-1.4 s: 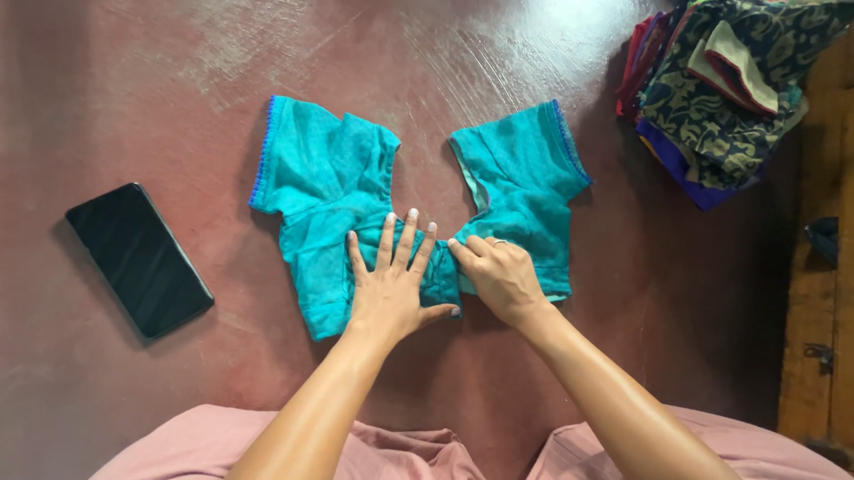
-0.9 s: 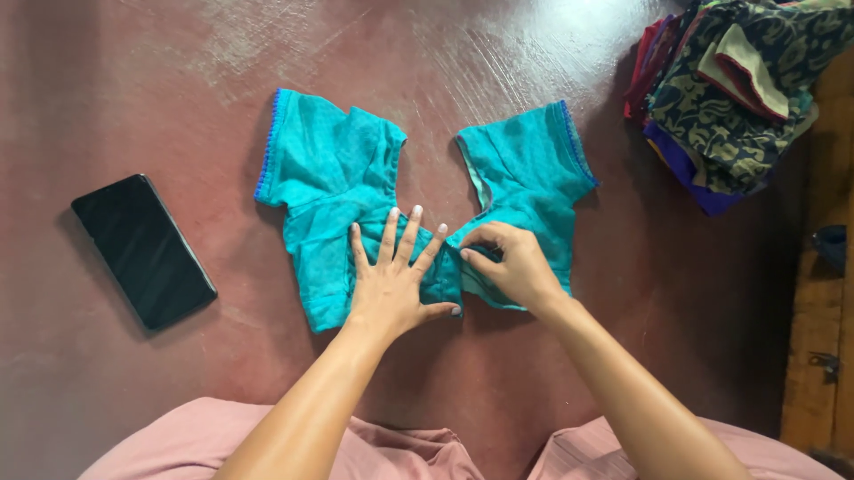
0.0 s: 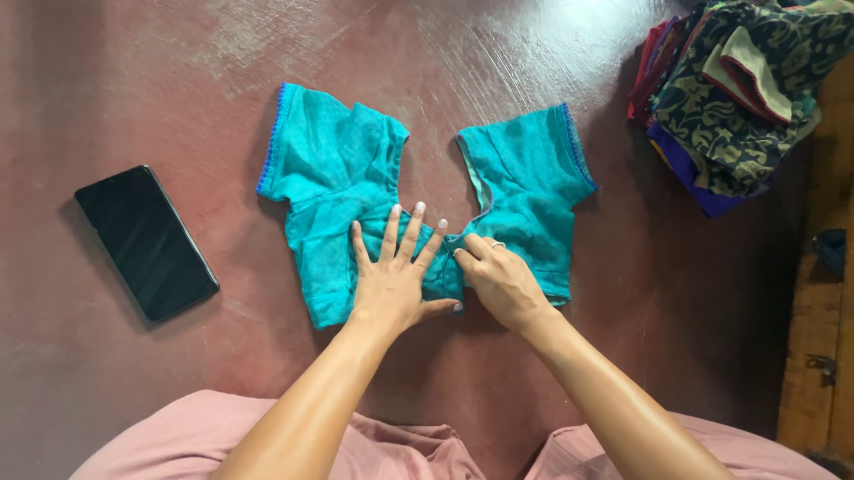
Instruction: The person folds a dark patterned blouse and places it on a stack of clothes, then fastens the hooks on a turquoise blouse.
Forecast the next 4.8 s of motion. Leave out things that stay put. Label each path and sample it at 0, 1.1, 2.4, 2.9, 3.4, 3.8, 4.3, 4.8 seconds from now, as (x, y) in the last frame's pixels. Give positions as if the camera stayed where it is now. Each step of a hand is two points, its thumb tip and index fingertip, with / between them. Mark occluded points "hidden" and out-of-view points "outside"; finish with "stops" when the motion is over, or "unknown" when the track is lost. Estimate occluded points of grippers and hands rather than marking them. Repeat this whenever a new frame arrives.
left hand: (458, 307)/(445, 223) (454, 299)/(434, 213) (447, 303)/(433, 213) stops
right hand: (468, 274)/(458, 259) (460, 267)/(456, 252) (445, 276)/(442, 265) (461, 283)/(451, 274) (448, 268)/(447, 257) (445, 273)/(443, 262) (457, 284)/(451, 274) (459, 290)/(453, 271)

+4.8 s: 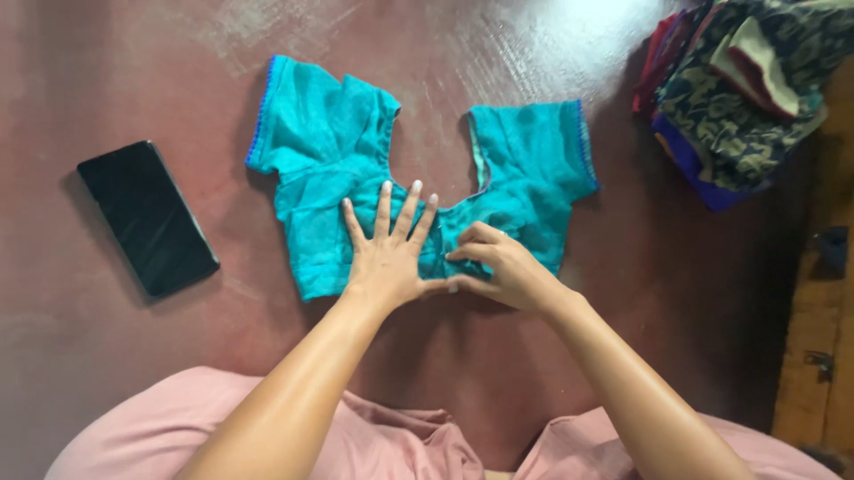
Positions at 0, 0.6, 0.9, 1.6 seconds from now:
turquoise blouse: (423, 213) (438, 239) (437, 242) (443, 247)
left hand: (457, 287)/(432, 196) (452, 279)/(445, 227) (440, 257)/(440, 238) (451, 262)/(456, 229)
right hand: (461, 278)/(456, 258) (470, 254)/(466, 237) (474, 257)/(471, 244) (467, 267)/(467, 254)

